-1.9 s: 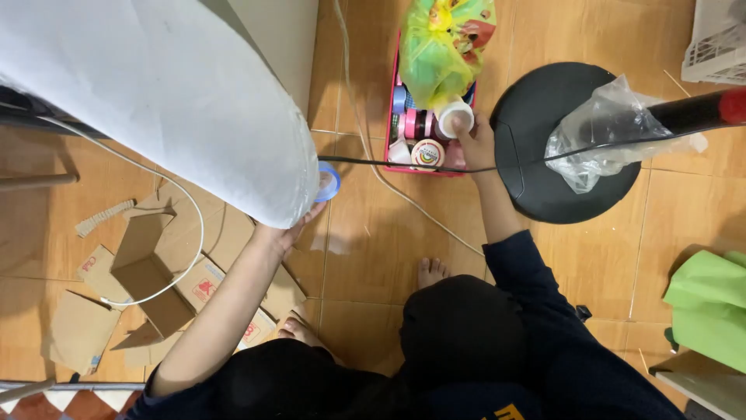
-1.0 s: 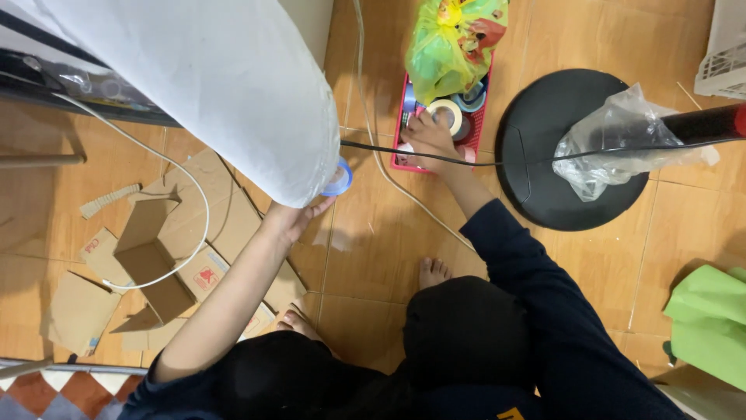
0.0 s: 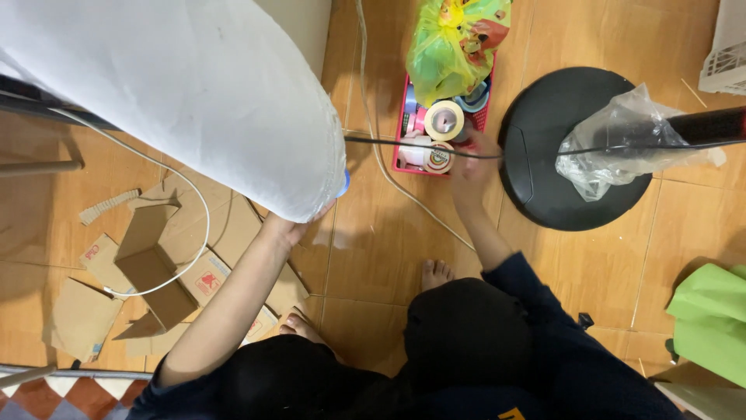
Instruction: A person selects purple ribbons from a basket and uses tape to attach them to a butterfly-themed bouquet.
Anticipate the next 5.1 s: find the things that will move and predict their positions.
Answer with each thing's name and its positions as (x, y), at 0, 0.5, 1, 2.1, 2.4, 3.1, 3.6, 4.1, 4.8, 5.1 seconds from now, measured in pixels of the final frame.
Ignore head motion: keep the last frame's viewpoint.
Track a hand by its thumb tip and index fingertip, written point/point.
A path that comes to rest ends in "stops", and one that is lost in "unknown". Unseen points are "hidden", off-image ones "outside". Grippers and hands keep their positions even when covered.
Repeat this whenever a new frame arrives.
light blue ribbon roll: (344, 182) (329, 243) outside hidden hidden hidden hidden hidden hidden hidden
red plastic basket: (444, 113) (419, 58) hidden hidden hidden hidden hidden hidden hidden hidden
green and yellow plastic bag: (456, 43) (418, 3) hidden hidden hidden hidden hidden hidden hidden hidden
cream ribbon roll: (444, 120) (419, 64) hidden hidden hidden hidden hidden hidden hidden hidden
white ribbon roll: (418, 149) (399, 101) hidden hidden hidden hidden hidden hidden hidden hidden
pale pink ribbon roll: (408, 148) (388, 99) hidden hidden hidden hidden hidden hidden hidden hidden
left hand: (326, 181)/(326, 165) (353, 204)/(361, 179) outside unknown
right hand: (456, 147)/(465, 132) (428, 112)/(449, 98) (413, 226)/(410, 220) unknown

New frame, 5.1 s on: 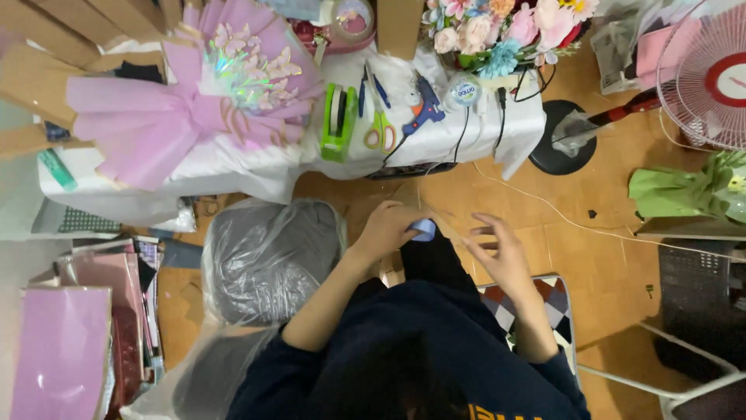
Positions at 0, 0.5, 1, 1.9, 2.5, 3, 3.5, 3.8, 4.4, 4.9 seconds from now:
light blue ribbon roll: (422, 230) (486, 234) (561, 263) (525, 198) (486, 181) (496, 180) (508, 179) (500, 165) (500, 158) (494, 156)
red plastic basket: hidden hidden (475, 120) (475, 120) (464, 107) (510, 131) stops
green and yellow plastic bag: hidden hidden (481, 88) (481, 88) (451, 80) (487, 119) (522, 97) (527, 113) (546, 116) (546, 116)
cream ribbon roll: hidden hidden hidden (493, 109) (463, 114) (509, 137) stops
white ribbon roll: hidden hidden hidden hidden (460, 131) (504, 153) stops
pale pink ribbon roll: hidden hidden hidden hidden (456, 131) (501, 151) stops
navy ribbon roll: hidden hidden hidden hidden hidden hidden (491, 124) (491, 124) (486, 126) (509, 103)
silvery white ribbon roll: hidden hidden hidden hidden hidden hidden hidden (490, 122) (499, 118) (507, 115)
left hand: (421, 231)/(428, 218) (497, 229)/(485, 218) (564, 268)/(558, 254) (521, 203)/(522, 198) (461, 219)/(457, 217) (492, 202)/(491, 202) (505, 180)/(509, 179) (492, 170)/(502, 165) (497, 158)/(497, 158) (493, 159)/(491, 155)
right hand: (463, 243)/(474, 215) (607, 247)/(610, 232) (687, 287)/(680, 275) (531, 140)/(528, 143) (474, 115)/(475, 113) (502, 124)/(503, 121) (517, 93)/(518, 88) (521, 110)/(525, 107) (481, 126)/(486, 120) (506, 104)/(504, 105)

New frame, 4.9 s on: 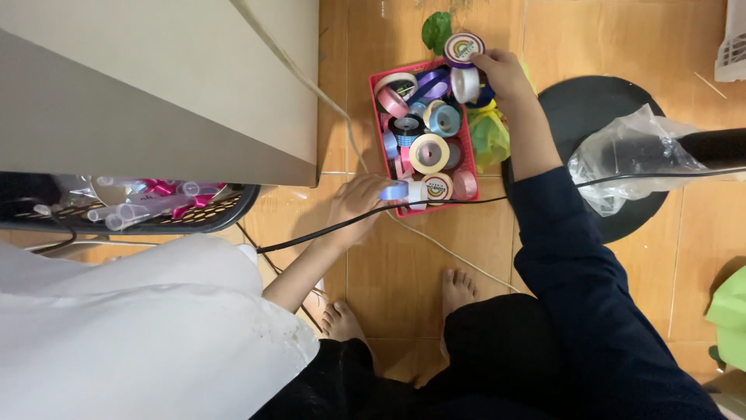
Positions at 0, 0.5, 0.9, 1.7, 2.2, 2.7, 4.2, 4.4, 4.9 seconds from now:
light blue ribbon roll: (394, 191) (374, 185) (373, 179) (387, 154) (396, 92) (378, 86) stops
cream ribbon roll: (429, 153) (429, 153) (429, 153) (429, 153) (429, 153) (429, 153) (410, 71) stops
purple ribbon roll: (432, 84) (432, 84) (432, 84) (429, 91) (472, 74) (413, 108) (360, 184) (359, 184) (371, 173)
navy ribbon roll: (464, 49) hidden hidden hidden (428, 77) (428, 77) hidden hidden hidden
silvery white ribbon roll: (465, 84) (381, 118) stops
left hand: (388, 199)/(393, 185) (375, 191)/(371, 176) (376, 185)/(368, 175) (384, 165)/(377, 151) (392, 99)/(384, 89) (403, 108)/(394, 84) (348, 172)/(352, 169) (348, 174)/(352, 169) (375, 187)/(369, 165)
right hand: (470, 54)/(468, 59) (436, 80)/(435, 73) (440, 87)/(435, 74) (433, 85)/(428, 67) (478, 84)/(483, 75) (421, 112)/(427, 101) (417, 76)/(432, 82) (416, 80)/(440, 88) (416, 147)/(419, 152)

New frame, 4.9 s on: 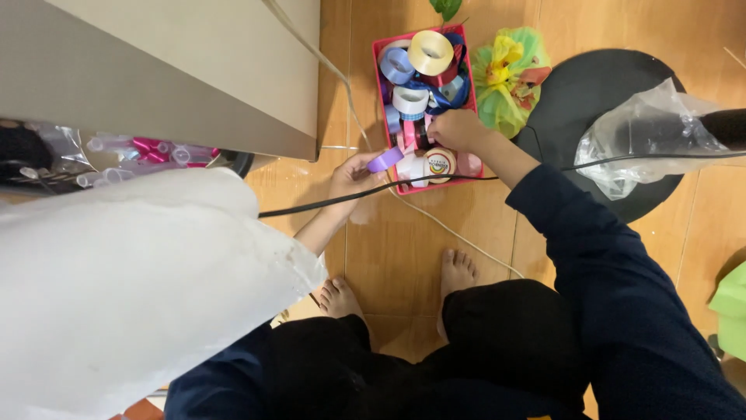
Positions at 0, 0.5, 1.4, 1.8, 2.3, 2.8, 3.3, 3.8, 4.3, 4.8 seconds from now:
purple ribbon roll: (385, 160) (386, 161) (417, 133) (411, 134) (413, 131) (406, 125) (408, 130) (405, 125) (381, 138) (379, 149)
lavender ribbon roll: hidden hidden (451, 126) (446, 125) (444, 113) (439, 105) (431, 108) (434, 102) (432, 133) (435, 131)
left hand: (390, 175)/(383, 151) (391, 176)/(383, 156) (422, 147)/(416, 125) (417, 153)/(413, 129) (419, 147)/(412, 121) (412, 142)/(405, 119) (412, 146)/(406, 125) (404, 142)/(399, 123) (384, 153)/(369, 129) (378, 164)/(370, 142)
right hand: (432, 133)/(435, 138) (444, 132)/(447, 132) (452, 126)/(441, 118) (452, 132)/(439, 114) (457, 102)/(446, 110) (443, 119)/(444, 92) (427, 126)/(435, 93) (433, 122)/(437, 85) (441, 146)/(431, 119) (491, 199)/(485, 191)

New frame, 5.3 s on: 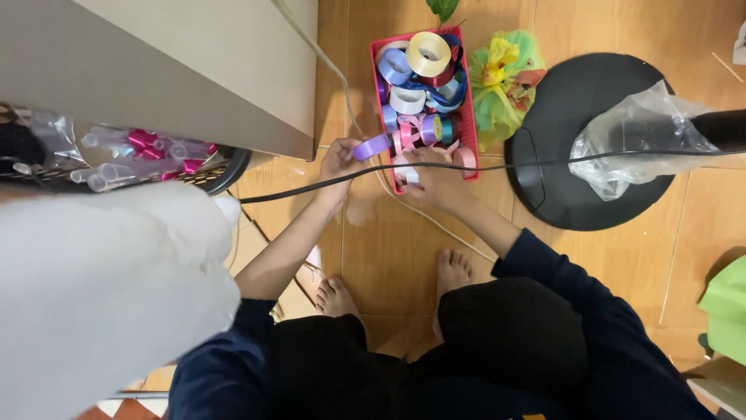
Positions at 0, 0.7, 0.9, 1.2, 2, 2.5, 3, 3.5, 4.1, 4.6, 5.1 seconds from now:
cream ribbon roll: (428, 54) (428, 54) (428, 54) (428, 54) (428, 54) (428, 54) (428, 54) (428, 54) (426, 54) (429, 224) (502, 342)
purple ribbon roll: (372, 147) (370, 154) (370, 152) (373, 155) (367, 154) (371, 154) (369, 155) (367, 164) (374, 160) (399, 249) outside
white ribbon roll: (411, 174) (471, 127) (470, 126) (440, 127) (445, 125) (445, 125) (445, 125) (445, 125) (445, 125) (445, 125) hidden
pale pink ribbon roll: (400, 167) (400, 167) (400, 167) (400, 167) (410, 152) (416, 139) (408, 161) (409, 159) (409, 159) (409, 159) hidden
left hand: (371, 163)/(358, 143) (368, 166)/(357, 147) (367, 165)/(356, 146) (370, 168)/(361, 148) (367, 166)/(356, 146) (371, 167)/(360, 146) (368, 166)/(356, 146) (360, 169)/(356, 149) (359, 172)/(369, 154) (407, 242)/(401, 255) outside
right hand: (404, 189)/(404, 153) (457, 134)/(484, 103) (460, 138)/(479, 101) (434, 147)/(435, 116) (409, 155)/(406, 146) (419, 139)/(424, 126) (431, 148)/(428, 133) (433, 165)/(436, 163) (423, 83)/(429, 58) (438, 244)/(443, 241) (507, 316)/(512, 318)

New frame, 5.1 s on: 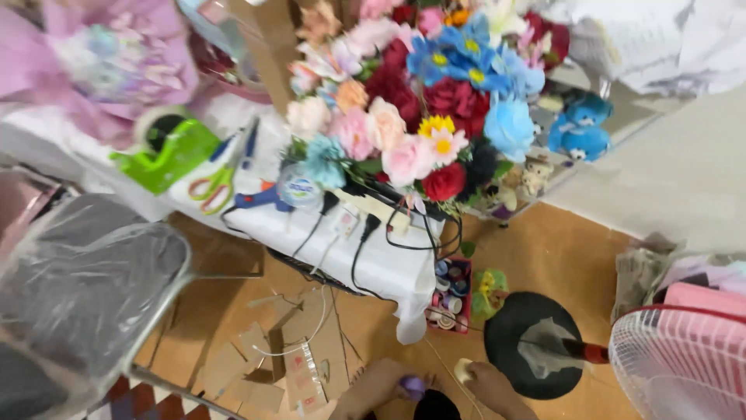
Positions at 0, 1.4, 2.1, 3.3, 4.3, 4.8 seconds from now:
cream ribbon roll: (464, 371) (159, 415) (14, 298) (29, 108) (32, 39) (21, 33)
purple ribbon roll: (411, 385) outside outside (3, 26) outside outside
left hand: (418, 397)/(414, 388) outside outside (15, 35)/outside outside outside
right hand: (467, 377)/(468, 382) (177, 414)/(144, 386) (0, 317)/(37, 286) (11, 123)/(43, 106) (13, 50)/(41, 40) (4, 45)/(30, 34)

